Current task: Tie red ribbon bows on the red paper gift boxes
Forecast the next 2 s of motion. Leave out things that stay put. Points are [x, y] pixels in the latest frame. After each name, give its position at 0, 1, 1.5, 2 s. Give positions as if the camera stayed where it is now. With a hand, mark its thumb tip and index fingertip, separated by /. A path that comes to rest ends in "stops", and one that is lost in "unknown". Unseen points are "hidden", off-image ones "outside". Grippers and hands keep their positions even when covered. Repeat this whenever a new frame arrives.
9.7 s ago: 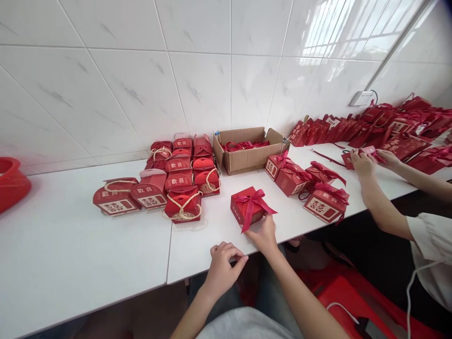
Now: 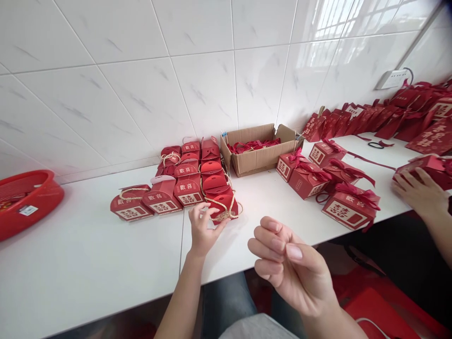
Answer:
left hand: [225, 217]/[217, 211] [206, 212]/[192, 205] [225, 218]/[222, 208] [227, 221]/[225, 212]
right hand: [289, 253]/[283, 233] [308, 285]/[294, 255] [316, 312]/[303, 270] [308, 303]/[307, 281]

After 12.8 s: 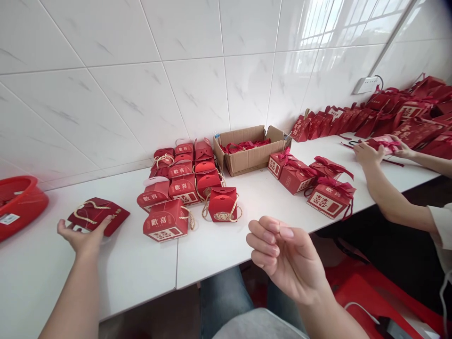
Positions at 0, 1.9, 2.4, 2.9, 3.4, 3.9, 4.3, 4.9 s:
dark red gift box with rope handle: [97, 218] hidden hidden [150, 226] stops
right hand: [279, 229]/[281, 237] [282, 230]/[280, 240] [287, 245]/[284, 249] [279, 244]/[283, 247] [240, 175]/[234, 168] [211, 164]/[210, 161] [210, 162]/[208, 157] [209, 167]/[205, 164]

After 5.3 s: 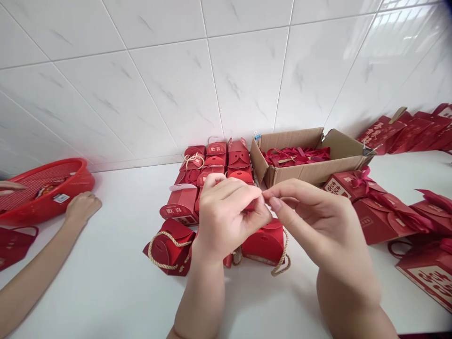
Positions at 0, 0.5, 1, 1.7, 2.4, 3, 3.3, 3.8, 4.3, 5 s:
left hand: [259, 195]/[258, 209] [247, 186]/[255, 196] [266, 194]/[285, 195] [260, 191]/[274, 208] [256, 185]/[259, 215] [283, 232]/[281, 229] [337, 301]/[344, 313] [317, 267]/[306, 264] [210, 185]/[272, 178] [219, 184]/[277, 179]
right hand: [273, 207]/[263, 201] [277, 203]/[270, 184] [318, 194]/[302, 188] [340, 193]/[312, 176] [338, 191]/[312, 171] [321, 217]/[324, 207] [329, 273]/[323, 238] [346, 231]/[335, 217] [339, 187]/[315, 178] [359, 177]/[382, 137]

